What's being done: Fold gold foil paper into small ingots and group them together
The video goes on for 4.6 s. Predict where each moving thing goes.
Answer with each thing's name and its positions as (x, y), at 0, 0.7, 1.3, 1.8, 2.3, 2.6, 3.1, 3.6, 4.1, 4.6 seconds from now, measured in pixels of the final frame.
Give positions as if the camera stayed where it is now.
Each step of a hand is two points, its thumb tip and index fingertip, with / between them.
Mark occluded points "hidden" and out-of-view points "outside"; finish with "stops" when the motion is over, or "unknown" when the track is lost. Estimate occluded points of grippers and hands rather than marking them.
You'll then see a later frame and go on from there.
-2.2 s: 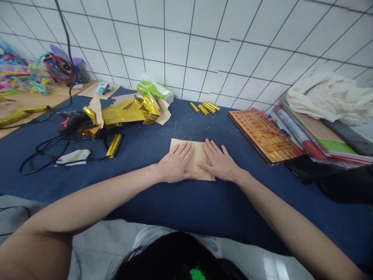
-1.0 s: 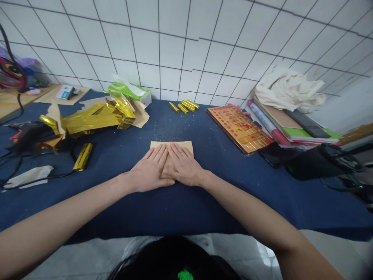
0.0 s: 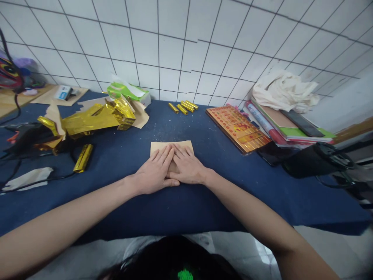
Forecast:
right hand: (165, 176)/(167, 149) (167, 170)/(169, 150) (194, 176)/(185, 161) (185, 167)/(186, 170) (186, 162)/(185, 166) (186, 160)/(184, 164) (188, 161)/(186, 162) (188, 162)/(185, 164) (188, 161)/(186, 163) (192, 158)/(191, 159)

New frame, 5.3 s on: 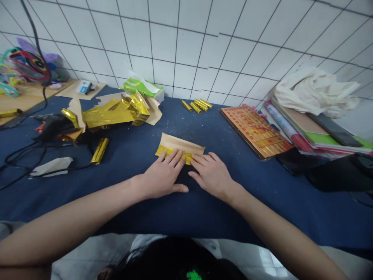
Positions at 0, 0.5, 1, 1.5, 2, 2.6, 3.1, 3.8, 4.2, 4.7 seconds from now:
gold foil paper sheet with tan backing: (180, 151) (185, 155) (185, 160) (185, 162) (185, 162) (186, 160) (184, 161) (185, 163) stops
left hand: (188, 189)/(186, 160) (180, 166)/(184, 158) (171, 166)/(188, 160) (168, 165)/(187, 159) (169, 163)/(188, 161) (163, 166)/(179, 164) (167, 164)/(175, 164) (180, 168)/(178, 162) (181, 168)/(182, 164) (174, 166)/(182, 162)
right hand: (190, 172)/(189, 163) (176, 204)/(177, 192) (198, 162)/(191, 161) (197, 168)/(189, 170) (191, 172)/(186, 165) (185, 180)/(188, 154) (187, 183)/(191, 161) (198, 178)/(195, 171) (196, 183)/(191, 177) (196, 169)/(190, 157)

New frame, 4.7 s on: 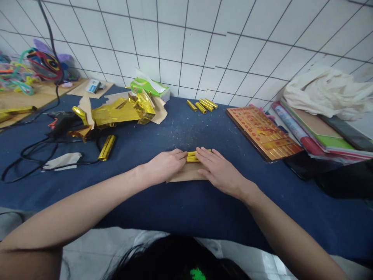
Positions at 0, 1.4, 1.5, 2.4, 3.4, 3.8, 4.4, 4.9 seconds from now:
left hand: (178, 164)/(186, 161) (189, 167)/(192, 166) (190, 163)/(192, 167) (181, 166)/(192, 160) (179, 164)/(186, 163) (178, 164)/(185, 163) (176, 165)/(184, 163) (181, 165)/(186, 162)
right hand: (200, 169)/(194, 157) (199, 166)/(197, 170) (200, 164)/(200, 170) (198, 166)/(194, 162) (200, 163)/(201, 165) (200, 162)/(202, 165) (201, 160)/(201, 163) (201, 161)/(196, 158)

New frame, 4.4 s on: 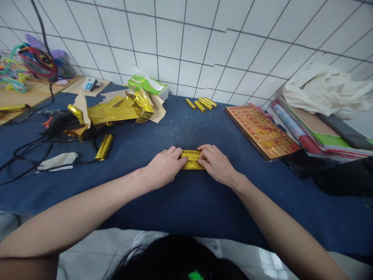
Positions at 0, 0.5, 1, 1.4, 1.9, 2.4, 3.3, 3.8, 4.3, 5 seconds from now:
left hand: (176, 164)/(184, 162) (181, 165)/(185, 161) (196, 194)/(191, 158) (205, 197)/(193, 157) (191, 189)/(187, 165) (166, 160)/(169, 152) (197, 194)/(190, 159) (200, 196)/(192, 158) (191, 191)/(181, 157) (180, 164)/(186, 144)
right hand: (200, 159)/(201, 162) (200, 160)/(196, 157) (199, 160)/(193, 158) (199, 160)/(194, 159) (198, 161)/(193, 159) (198, 161)/(192, 159) (199, 161)/(194, 156) (185, 183)/(188, 155) (185, 184)/(188, 156) (178, 213)/(187, 170)

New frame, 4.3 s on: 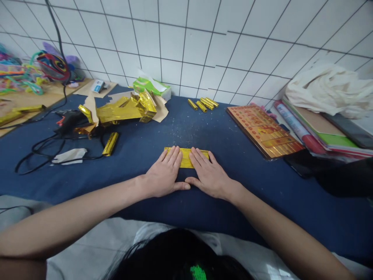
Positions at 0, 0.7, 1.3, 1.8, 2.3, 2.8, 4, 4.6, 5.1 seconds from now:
left hand: (190, 187)/(182, 155) (181, 161)/(187, 143) (184, 158)/(190, 141) (191, 180)/(195, 155) (190, 187)/(199, 157) (191, 214)/(204, 171) (190, 227)/(203, 179) (197, 230)/(205, 178) (196, 232)/(205, 179)
right hand: (185, 180)/(189, 155) (178, 207)/(188, 167) (171, 216)/(182, 172) (173, 214)/(184, 176) (195, 154)/(185, 148) (187, 142)/(179, 144) (184, 143)/(186, 129) (184, 141)/(186, 128) (176, 178)/(173, 156)

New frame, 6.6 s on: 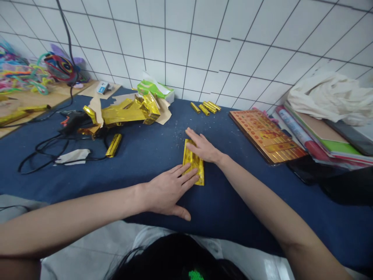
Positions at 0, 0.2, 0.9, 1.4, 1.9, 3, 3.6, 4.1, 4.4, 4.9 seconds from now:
left hand: (192, 222)/(200, 176) (192, 222)/(200, 178) (191, 223)/(199, 177) (193, 221)/(197, 177) (191, 221)/(198, 176) (191, 221)/(198, 175) (193, 212)/(193, 168) unknown
right hand: (186, 144)/(185, 130) (188, 164)/(181, 147) (184, 153)/(183, 139) (186, 152)/(188, 136) (187, 169)/(185, 154) (194, 167)/(188, 161) (193, 169)/(187, 157) (195, 169)/(187, 156) (195, 169)/(187, 157) (192, 182)/(189, 157)

